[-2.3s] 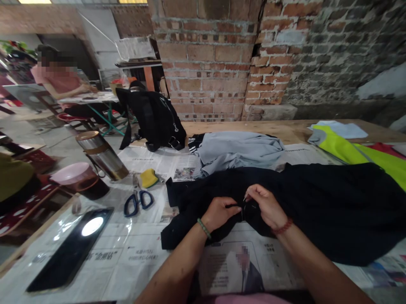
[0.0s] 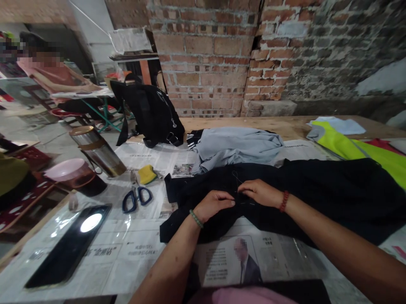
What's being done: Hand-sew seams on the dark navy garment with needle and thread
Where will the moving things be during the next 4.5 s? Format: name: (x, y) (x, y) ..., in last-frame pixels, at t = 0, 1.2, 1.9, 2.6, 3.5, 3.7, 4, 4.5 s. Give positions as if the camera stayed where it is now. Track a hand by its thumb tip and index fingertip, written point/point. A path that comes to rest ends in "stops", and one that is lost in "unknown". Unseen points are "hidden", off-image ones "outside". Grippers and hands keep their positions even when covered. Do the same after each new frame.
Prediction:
sewing needle with white thread: (238, 191) (236, 197) (241, 186) (235, 201) (234, 202) (234, 203) (232, 205) (233, 185)
right hand: (243, 192)/(236, 195) (242, 198)/(233, 198) (248, 190)/(240, 187) (237, 203)/(235, 205) (240, 209)/(233, 210) (240, 210)/(233, 210) (238, 212)/(231, 213) (235, 191)/(231, 189)

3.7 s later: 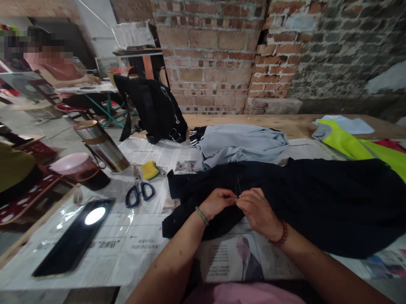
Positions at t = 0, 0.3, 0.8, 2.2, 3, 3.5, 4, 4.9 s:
sewing needle with white thread: (237, 200) (235, 202) (237, 182) (239, 179) (257, 184) (249, 186) (243, 212) (242, 208)
right hand: (243, 207)/(236, 207) (241, 209)/(234, 210) (240, 188)/(235, 186) (242, 178)/(236, 178) (261, 187)/(256, 184) (258, 190)/(248, 186) (250, 220)/(242, 220) (242, 210)/(242, 218)

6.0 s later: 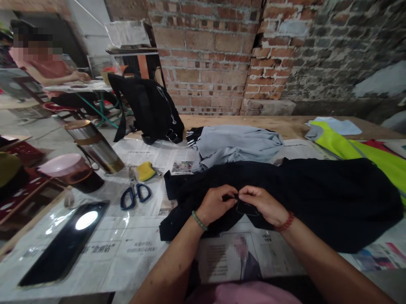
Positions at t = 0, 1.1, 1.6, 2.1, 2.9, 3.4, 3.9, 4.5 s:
sewing needle with white thread: (238, 196) (243, 159) (253, 139) (254, 144) (260, 187) (246, 200) (246, 202) (242, 201)
left hand: (235, 200)/(239, 195) (233, 204)/(233, 202) (234, 205)/(233, 202) (234, 203)/(233, 202) (237, 205)/(237, 203) (241, 205)/(243, 207) stops
right hand: (240, 196)/(239, 197) (249, 151)/(250, 148) (260, 131)/(259, 130) (258, 139)/(256, 139) (265, 190)/(259, 186) (253, 203)/(244, 203) (254, 204)/(244, 206) (250, 204)/(240, 199)

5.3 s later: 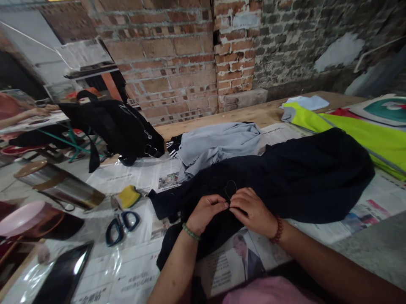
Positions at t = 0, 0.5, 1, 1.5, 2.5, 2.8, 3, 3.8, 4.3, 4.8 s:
sewing needle with white thread: (229, 203) (229, 203) (230, 202) (226, 203) (226, 157) (226, 146) (225, 141) (228, 132) (238, 197) (230, 218)
left hand: (230, 205)/(229, 207) (230, 204)/(229, 206) (229, 203)/(228, 205) (229, 204)/(229, 205) (227, 204)/(227, 206) (227, 205)/(227, 206) (227, 205)/(227, 207) (225, 204)/(225, 206) (224, 221)/(226, 214) (223, 210)/(222, 211)
right hand: (232, 209)/(231, 209) (232, 206)/(230, 207) (235, 204)/(232, 206) (232, 204)/(227, 206) (227, 152)/(228, 153) (227, 140)/(227, 141) (226, 136)/(225, 136) (232, 125)/(231, 124) (243, 200)/(237, 197) (236, 224)/(231, 227)

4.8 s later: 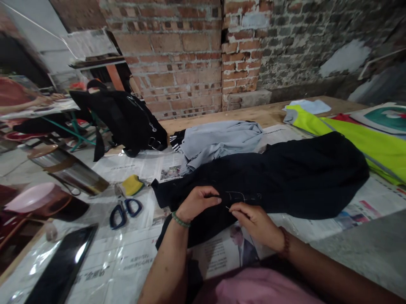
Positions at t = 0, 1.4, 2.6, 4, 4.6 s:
dark navy garment: (269, 181) (276, 183) (274, 187) stops
sewing needle with white thread: (228, 208) (227, 215) (223, 209) (223, 189) (222, 154)
left hand: (222, 199)/(221, 201) (224, 220)/(227, 218) (217, 216)/(223, 214) (221, 219)/(220, 221) (220, 219)/(220, 218)
right hand: (234, 213)/(228, 216) (230, 218)/(226, 223) (258, 248)/(258, 251) (222, 182)/(224, 185) (225, 146)/(227, 146)

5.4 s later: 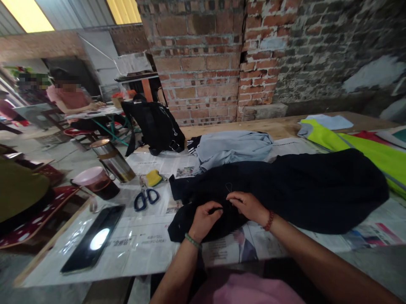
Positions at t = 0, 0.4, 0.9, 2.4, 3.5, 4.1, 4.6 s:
sewing needle with white thread: (226, 199) (226, 206) (227, 203) (222, 206) (226, 183) (228, 161) (232, 149)
right hand: (231, 201)/(225, 202) (234, 205)/(224, 209) (230, 200)/(224, 199) (224, 207)/(222, 208) (228, 182)/(225, 180) (229, 158)/(228, 158) (233, 147)/(231, 146)

